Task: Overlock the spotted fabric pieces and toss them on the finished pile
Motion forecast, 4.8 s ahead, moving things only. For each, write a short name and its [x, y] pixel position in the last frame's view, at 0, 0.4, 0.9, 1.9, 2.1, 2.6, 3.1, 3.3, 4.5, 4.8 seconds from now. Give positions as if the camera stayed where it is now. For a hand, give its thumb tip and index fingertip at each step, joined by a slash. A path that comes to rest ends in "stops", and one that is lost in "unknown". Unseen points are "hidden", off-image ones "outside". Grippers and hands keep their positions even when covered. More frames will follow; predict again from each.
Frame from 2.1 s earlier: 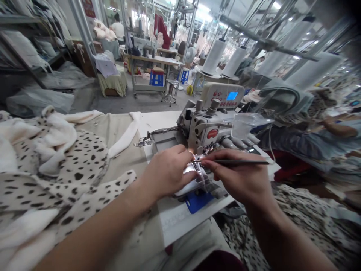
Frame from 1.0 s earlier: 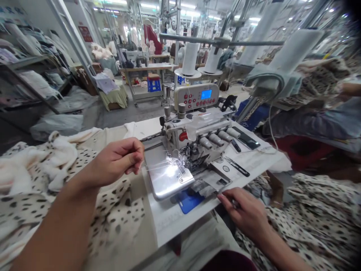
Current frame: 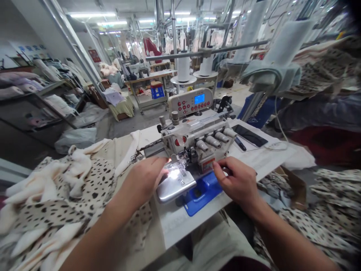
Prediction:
metal tweezers: [227, 171] [230, 196] [245, 216] [197, 196] [192, 201] [244, 230] hidden hidden hidden [290, 206]
black thread snips: [242, 166] [242, 166] [242, 166] [242, 166] [242, 166] [242, 166] [240, 162] [237, 169] [226, 180] [241, 169]
left hand: [164, 171]/[164, 170] [160, 167]/[160, 170] [161, 156]/[158, 161] [163, 165]/[163, 168] [165, 165]/[164, 168] [163, 161]/[162, 165] [154, 172]/[154, 180] [153, 175]/[154, 180] [137, 185]/[133, 193] [156, 219]/[157, 226]
right hand: [215, 165]/[215, 168] [216, 187]/[218, 190] [225, 198]/[218, 196] [189, 187]/[177, 186] [182, 190]/[170, 187] [214, 194]/[201, 192] [247, 171]/[248, 173] [242, 176]/[240, 176] [226, 186]/[228, 180] [245, 177]/[245, 173]

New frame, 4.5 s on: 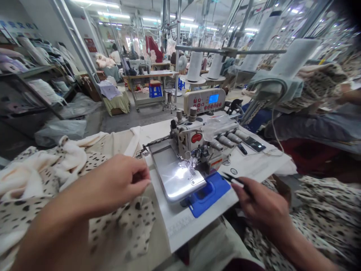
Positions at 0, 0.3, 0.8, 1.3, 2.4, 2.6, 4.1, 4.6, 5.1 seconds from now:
metal tweezers: hidden [293, 209] [288, 205] [229, 190] [226, 186] [226, 196] [242, 233] [259, 221] [267, 224]
black thread snips: [236, 181] [244, 171] [240, 173] stops
left hand: [147, 182]/[142, 190] [173, 219]/[174, 227] unknown
right hand: [237, 187]/[238, 181] [249, 180]/[249, 176] [271, 206]/[250, 194] [220, 185]/[216, 178] [209, 186]/[212, 189] [209, 198]/[212, 202] [228, 235]/[223, 231] [247, 220]/[239, 215] [253, 222]/[248, 216]

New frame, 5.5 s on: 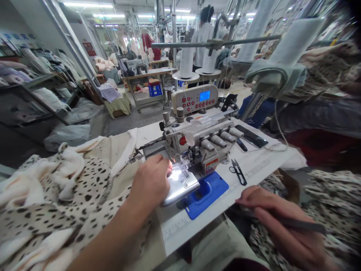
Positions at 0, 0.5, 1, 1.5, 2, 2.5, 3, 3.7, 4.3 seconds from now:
metal tweezers: [279, 220] [278, 205] [262, 207] [218, 193] [188, 200] [185, 203] [183, 202] [190, 195] [189, 194]
metal presser foot arm: [147, 145] [147, 145] [145, 146] [172, 160] stops
left hand: [163, 169]/[168, 174] [151, 178]/[153, 184] [139, 151]/[137, 146] [170, 165]/[168, 156] [170, 179]/[164, 188] [157, 178]/[162, 183] [160, 168]/[162, 177] [167, 172]/[165, 183] [134, 154]/[142, 150]
right hand: [255, 211]/[247, 209] [254, 193]/[245, 187] [244, 197]/[238, 193] [207, 186]/[201, 183] [181, 185]/[181, 185] [179, 181]/[176, 184] [178, 182]/[176, 185] [187, 181]/[185, 183] [186, 180]/[185, 186]

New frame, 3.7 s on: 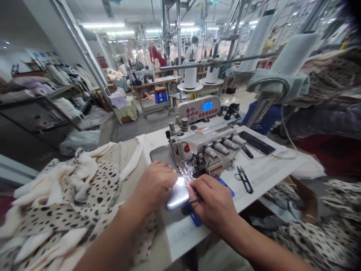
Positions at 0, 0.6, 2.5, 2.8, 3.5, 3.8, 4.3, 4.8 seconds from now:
black thread snips: [244, 180] [244, 180] [244, 180] [244, 180] [245, 177] [243, 173] [243, 171] [247, 175]
left hand: [173, 177]/[171, 188] [143, 160]/[151, 156] unknown
right hand: [192, 187]/[190, 189] [191, 185]/[191, 191] [239, 107]/[239, 110] [249, 107]/[244, 109] [245, 178]/[252, 179] [248, 178]/[250, 182] [246, 176]/[252, 182] [246, 175]/[253, 181]

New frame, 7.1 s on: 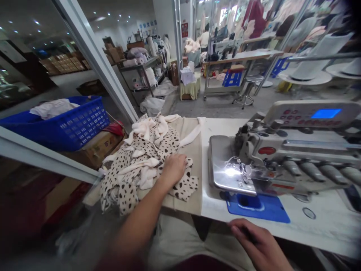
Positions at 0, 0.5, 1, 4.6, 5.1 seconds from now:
black thread snips: hidden [216, 222] [204, 193] [297, 270] [254, 201]
spotted fabric piece: [184, 183] [178, 179] [182, 187] [231, 191] [215, 188]
left hand: [186, 163]/[187, 161] [174, 163]/[171, 163] [189, 183]/[183, 178] [240, 197]/[225, 178] [238, 207]/[228, 185]
right hand: [234, 229]/[232, 232] [207, 216]/[199, 217] [188, 190]/[192, 180] [285, 265]/[272, 243] [238, 192]/[232, 197]

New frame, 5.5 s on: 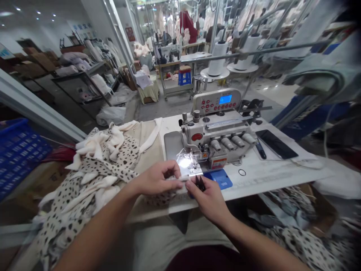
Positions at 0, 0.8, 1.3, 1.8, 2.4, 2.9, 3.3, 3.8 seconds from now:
black thread snips: [200, 183] [200, 183] [203, 170] [202, 179] [206, 182] [209, 182] [229, 171] hidden
spotted fabric piece: [159, 193] [162, 190] [159, 180] [167, 188] [150, 177] stops
left hand: [183, 186]/[177, 180] [186, 178]/[181, 179] [176, 172]/[176, 167] [187, 174]/[183, 176] [192, 171]/[190, 171] [194, 180]/[201, 173] stops
right hand: [187, 182]/[188, 189] [187, 184]/[187, 189] [189, 169]/[191, 178] [189, 176]/[190, 185] [197, 177]/[196, 185] [197, 176]/[196, 184] [222, 172]/[212, 177] [211, 173]/[209, 177]

